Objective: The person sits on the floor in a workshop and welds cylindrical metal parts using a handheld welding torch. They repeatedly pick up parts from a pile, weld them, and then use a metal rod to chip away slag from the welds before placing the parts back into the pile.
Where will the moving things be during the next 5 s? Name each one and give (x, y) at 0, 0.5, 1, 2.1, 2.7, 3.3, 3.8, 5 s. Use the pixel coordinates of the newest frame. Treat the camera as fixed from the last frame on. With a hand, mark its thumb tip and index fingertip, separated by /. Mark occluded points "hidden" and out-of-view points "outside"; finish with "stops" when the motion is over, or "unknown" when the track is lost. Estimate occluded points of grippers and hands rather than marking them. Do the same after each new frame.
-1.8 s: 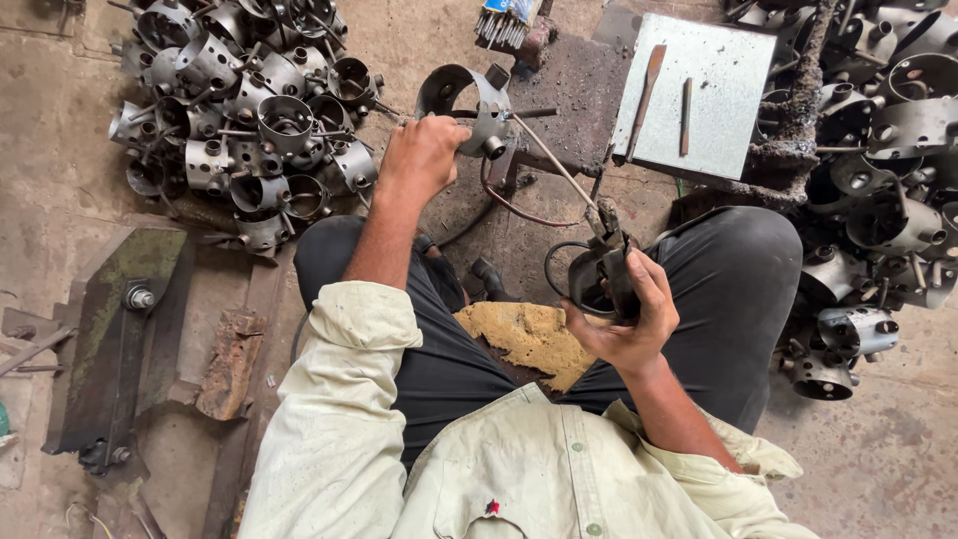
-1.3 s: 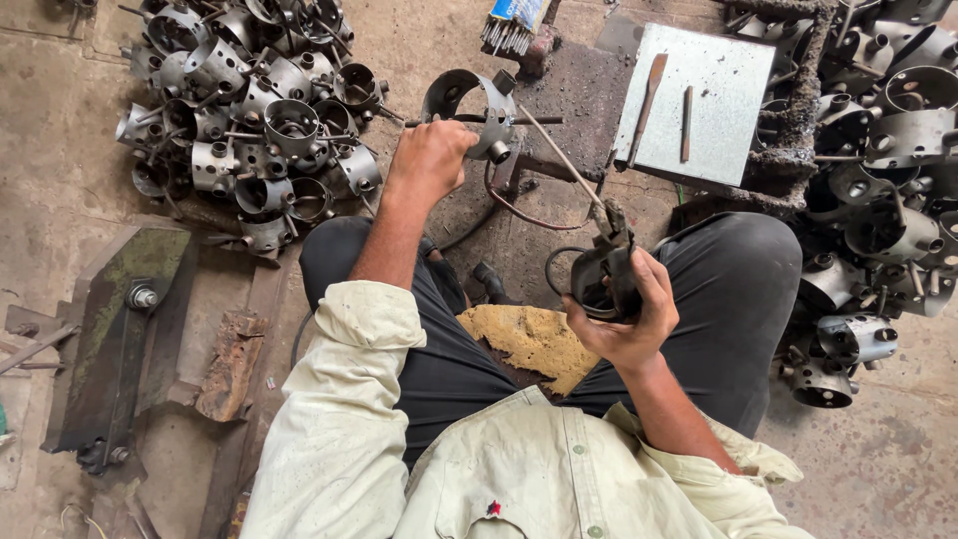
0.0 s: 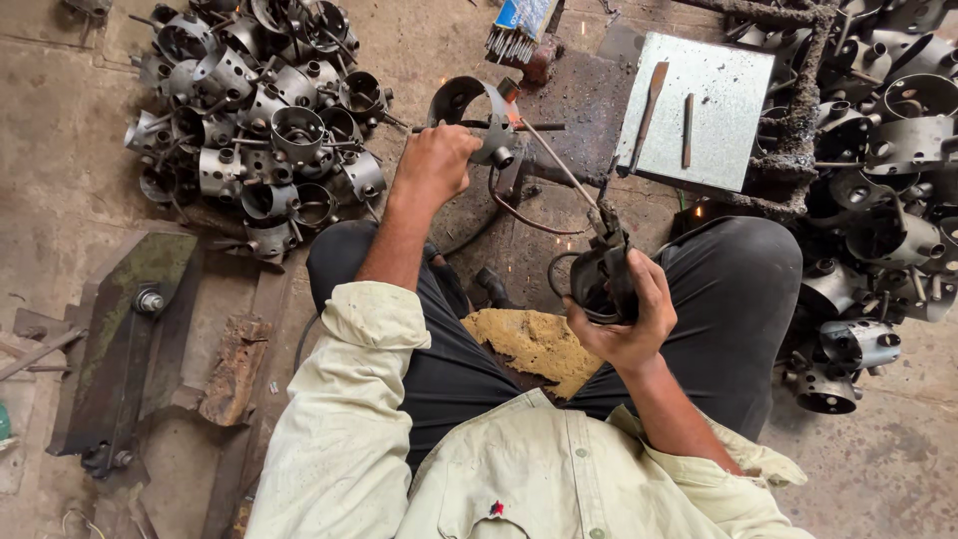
black welding electrode holder with cable: (612, 268) (615, 262) (612, 261) (609, 264) (607, 264) (637, 267) (824, 267) (771, 383)
left hand: (451, 152)/(477, 144) (457, 157)/(460, 153) (458, 158)/(474, 151) (461, 153)/(477, 149) (465, 150)/(481, 142) (461, 150)/(476, 147) (464, 136)/(478, 117) unknown
right hand: (573, 294)/(635, 252) (572, 292)/(633, 247) (573, 291)/(634, 246) (570, 291)/(631, 246) (569, 289)/(627, 245) (594, 281)/(676, 244) (808, 263)/(881, 263) (772, 377)/(722, 374)

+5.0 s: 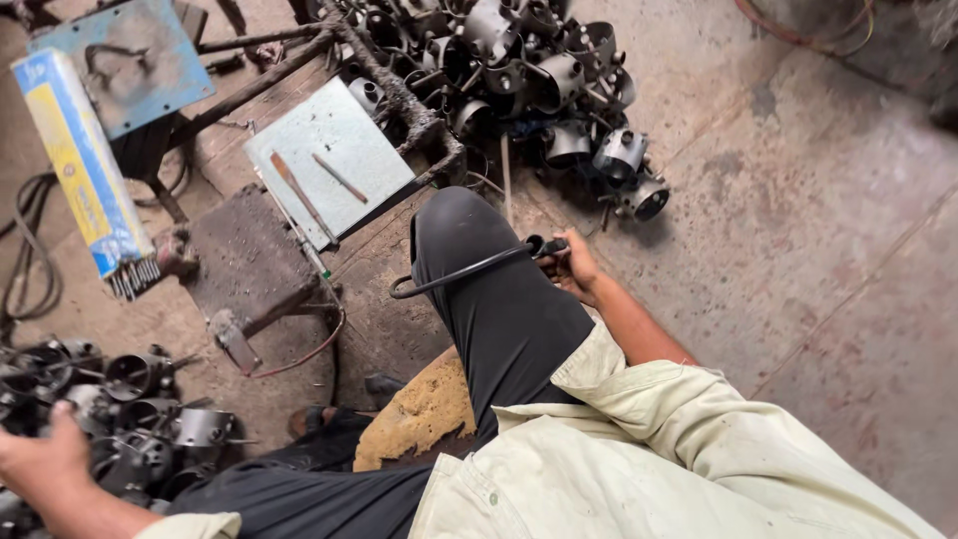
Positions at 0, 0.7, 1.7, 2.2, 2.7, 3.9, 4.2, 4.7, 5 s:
perforated metal cylinder with protruding rods: hidden (141, 383) (131, 388) (126, 389) (116, 406) (169, 376) (160, 384) (155, 388) (163, 385)
black welding electrode holder with cable: (545, 247) (570, 241) (570, 241) (570, 241) (570, 241) hidden hidden hidden hidden
silver perforated metal cylinder: hidden (510, 221) (507, 212) (530, 208) (663, 203) hidden hidden hidden hidden
long flat-tipped metal chisel: (302, 198) (302, 198) (302, 198) (302, 198) (302, 198) (270, 211) (242, 220) (202, 283) (181, 354)
right hand: (556, 233)/(536, 266) (561, 226)/(553, 237) (511, 243)/(513, 221) (525, 216)/(522, 222) (648, 205)/(675, 198) (292, 238)/(277, 222) (236, 227)/(222, 224) (194, 293)/(191, 286) (181, 349)/(172, 343)

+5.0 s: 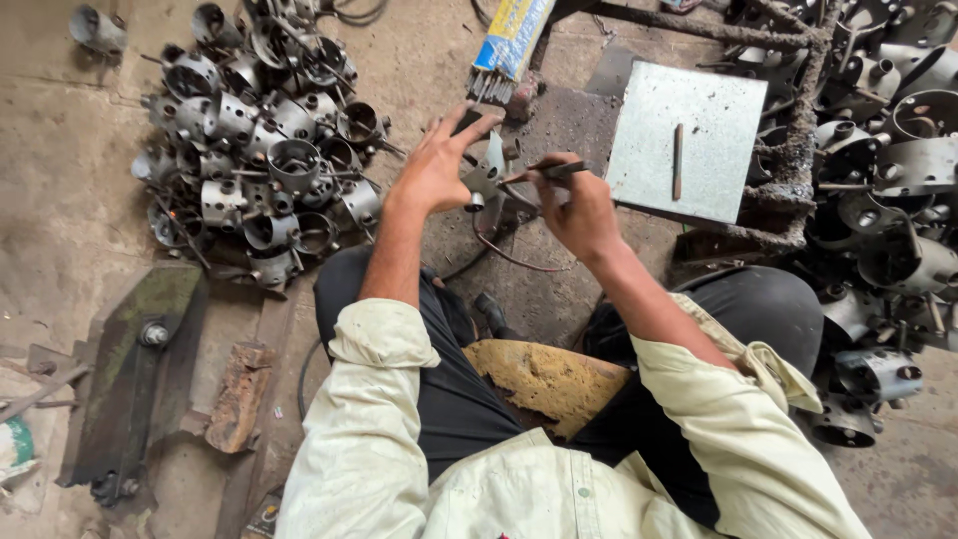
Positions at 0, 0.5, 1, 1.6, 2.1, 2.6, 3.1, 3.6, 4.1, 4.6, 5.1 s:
perforated metal cylinder with protruding rods: (474, 165) (474, 186) (485, 184) (484, 152) (489, 149) (483, 145) (486, 144) (482, 157) stops
long flat-tipped metal chisel: (542, 174) (638, 134) (659, 121) (583, 160) (589, 164) (585, 159) (580, 163) (591, 154) (568, 170) (605, 122) (558, 135)
left hand: (465, 195)/(497, 114) (483, 189)/(448, 133) (450, 162)/(441, 138) (488, 152)/(446, 95) (496, 196)/(473, 98) (483, 188)/(481, 96) (482, 184)/(476, 97) (471, 190)/(479, 103) (465, 189)/(476, 104) (465, 190)/(466, 105) (496, 142)/(456, 92)
right hand: (543, 170)/(545, 160) (624, 126)/(623, 124) (648, 116)/(655, 109) (582, 163)/(592, 141) (573, 164)/(583, 149) (562, 169)/(561, 157) (559, 172)/(550, 160) (570, 149)/(564, 149) (557, 164)/(553, 159) (592, 144)/(605, 127) (571, 176)/(580, 141)

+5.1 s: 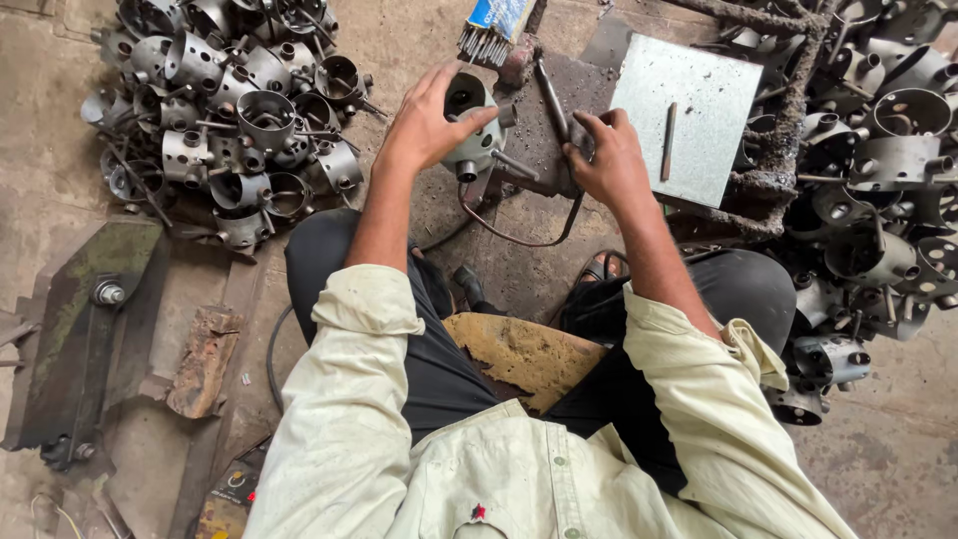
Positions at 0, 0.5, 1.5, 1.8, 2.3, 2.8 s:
perforated metal cylinder with protruding rods: (472, 124) (478, 119) (516, 159) (496, 151) (518, 146) (484, 129)
black welding electrode holder with cable: hidden hidden (865, 378) (849, 342) (810, 252) (709, 245)
long flat-tipped metal chisel: (555, 108) (583, 116) stops
left hand: (490, 110)/(451, 52) (498, 126)/(441, 48) (569, 198)/(499, 81) (503, 197)/(508, 94) (511, 176)/(542, 117) (456, 160)/(498, 91)
right hand: (566, 152)/(577, 116) (845, 275)/(842, 303) (859, 387)/(833, 371) outside/(943, 381) (777, 285)/(815, 239) (647, 269)/(734, 237)

